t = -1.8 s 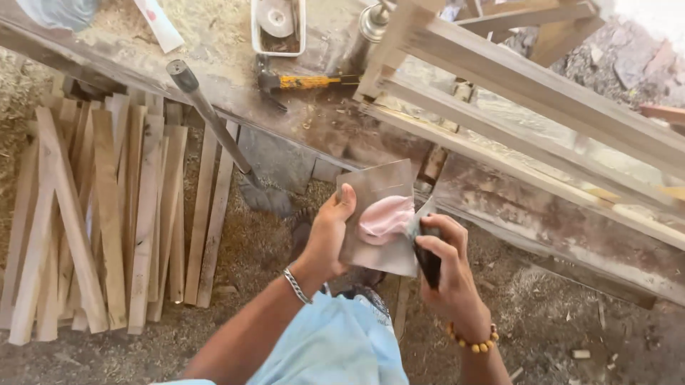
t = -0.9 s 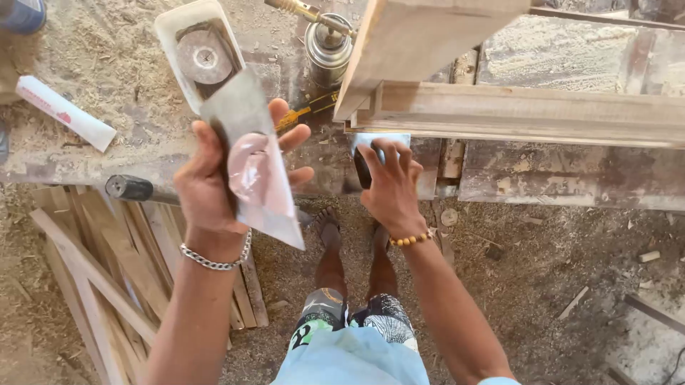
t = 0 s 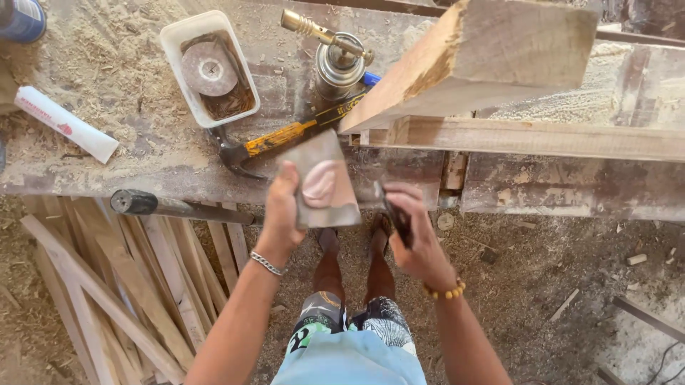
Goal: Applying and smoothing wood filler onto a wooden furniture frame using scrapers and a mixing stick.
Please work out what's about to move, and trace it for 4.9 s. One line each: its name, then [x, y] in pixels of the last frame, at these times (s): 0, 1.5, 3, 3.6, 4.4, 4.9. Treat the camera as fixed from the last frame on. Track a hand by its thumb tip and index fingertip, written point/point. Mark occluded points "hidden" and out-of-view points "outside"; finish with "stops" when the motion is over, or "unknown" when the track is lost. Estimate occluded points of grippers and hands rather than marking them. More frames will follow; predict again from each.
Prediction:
wide metal scraper with pink filler: [319, 182] [332, 170] [310, 280] [346, 296] [344, 263] [358, 259]
small black-handled scraper: [394, 212] [465, 226] hidden [412, 207] [422, 202] [442, 218]
left hand: [285, 159]/[312, 162] [272, 102]/[341, 88] [279, 222]/[332, 201] [289, 263]/[363, 270] [295, 232]/[366, 197] [289, 231]/[331, 228]
right hand: [393, 224]/[387, 200] [469, 252]/[475, 211] unknown

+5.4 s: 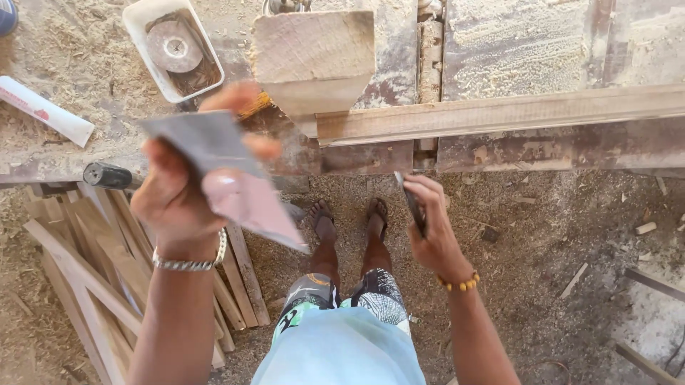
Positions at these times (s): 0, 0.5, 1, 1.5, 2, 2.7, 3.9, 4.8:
wide metal scraper with pink filler: [225, 176] [320, 231] [317, 230] [200, 131] [264, 158] [285, 186] [232, 156] [267, 165]
small black-handled scraper: [412, 203] [371, 235] [358, 243] [345, 170] [331, 168] [339, 211] [347, 172] [332, 173]
left hand: [159, 156]/[223, 115] [282, 203]/[308, 202] [293, 193]/[300, 210] [122, 103]/[186, 67] [196, 112]/[250, 94] [246, 167]/[274, 167] [171, 113]/[236, 84] [214, 117]/[289, 102]
right hand: [414, 218]/[403, 188] [363, 265]/[355, 244] [385, 292]/[334, 261] [345, 192]/[336, 158] [342, 187]/[330, 148] [345, 228]/[330, 196] [348, 190]/[343, 159] [341, 190]/[330, 159]

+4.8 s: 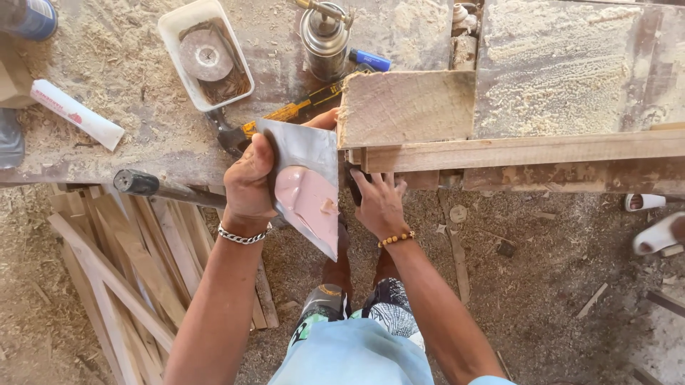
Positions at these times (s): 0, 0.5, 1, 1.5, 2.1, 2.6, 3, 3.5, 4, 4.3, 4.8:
wide metal scraper with pink filler: [303, 184] [301, 175] [304, 175] [300, 175] [289, 172] [328, 208] [328, 214] [253, 152] [302, 154] stops
small black-handled scraper: [355, 184] [364, 183] [369, 186] [363, 185] [363, 181] [365, 229] [375, 215] [372, 188] [364, 181] stops
left hand: [255, 136]/[326, 119] [252, 128]/[324, 113] [258, 130]/[316, 118] [254, 127]/[299, 122] [236, 130]/[296, 113] [297, 190]/[320, 187] [306, 183]/[322, 196] [198, 126]/[254, 103] [247, 101]/[322, 92] [246, 100]/[321, 88] [250, 106]/[319, 97]
right hand: [364, 201]/[354, 170] [370, 206]/[361, 175] [373, 206]/[367, 171] [366, 205]/[362, 171] [368, 195]/[356, 170] [369, 250]/[358, 221] [381, 258]/[358, 222] [360, 218]/[363, 180] [355, 199]/[357, 163] stops

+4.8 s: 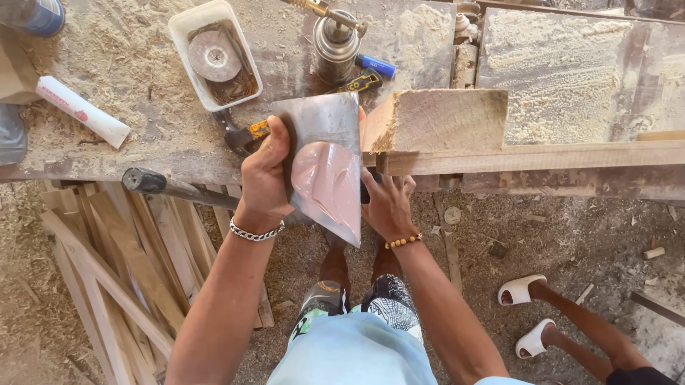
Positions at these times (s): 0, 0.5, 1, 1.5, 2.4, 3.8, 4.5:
wide metal scraper with pink filler: [321, 164] [305, 193] [317, 197] [330, 219] [284, 184] [301, 203] [328, 211]
small black-handled scraper: [368, 186] [383, 205] [363, 223] [377, 234] [370, 187] [388, 193] [411, 195]
left hand: [272, 118]/[336, 109] [264, 161]/[289, 171] [298, 174]/[311, 189] [296, 200]/[321, 198] [242, 162]/[272, 153] [266, 183]/[294, 179] [295, 190]/[322, 188]
right hand: [361, 200]/[361, 170] [389, 232]/[367, 202] [381, 263]/[344, 237] [372, 265]/[365, 239] [371, 204]/[362, 172] [396, 202]/[385, 175] [417, 203]/[410, 180]

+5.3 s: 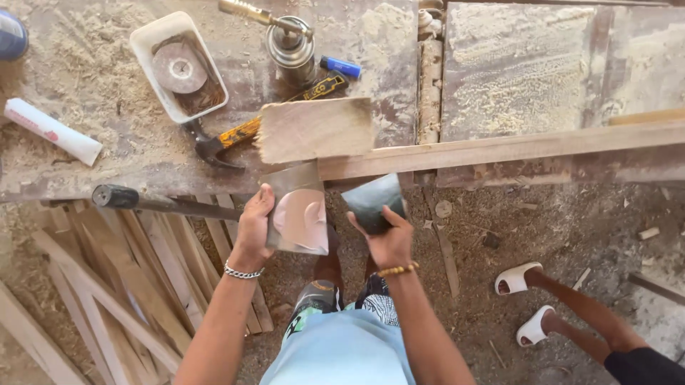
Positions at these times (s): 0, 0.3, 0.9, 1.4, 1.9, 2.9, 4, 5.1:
wide metal scraper with pink filler: [296, 210] [240, 225] [258, 212] [260, 202] [321, 234] [251, 251] [224, 254] [268, 217]
small black-handled scraper: [376, 203] [363, 201] [354, 196] [384, 208] [353, 256] [346, 308] [395, 198] [383, 188]
left hand: [261, 190]/[282, 194] [204, 190]/[239, 192] [207, 168]/[240, 159] [192, 166]/[250, 142] [284, 218]/[311, 212] [225, 264]/[240, 270] [163, 229]/[199, 187] [189, 200]/[237, 168]
right hand: [381, 210]/[383, 192] [369, 196]/[364, 184] [356, 193]/[357, 179] [383, 235]/[402, 192] [349, 277]/[340, 265] [366, 344]/[323, 331] [384, 223]/[379, 193] [383, 205]/[371, 173]

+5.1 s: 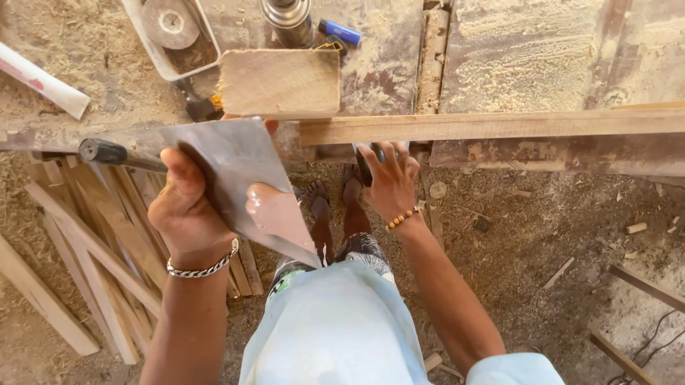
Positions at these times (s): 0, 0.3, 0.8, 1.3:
small black-handled scraper: [372, 161] [342, 158] [346, 161] [326, 155]
left hand: [163, 162]/[215, 132] [166, 156]/[227, 130] [171, 149]/[238, 113] [175, 152]/[237, 122]
right hand: [372, 179]/[361, 146] [352, 173]/[339, 140] [349, 184]/[333, 151] [335, 175]/[322, 136]

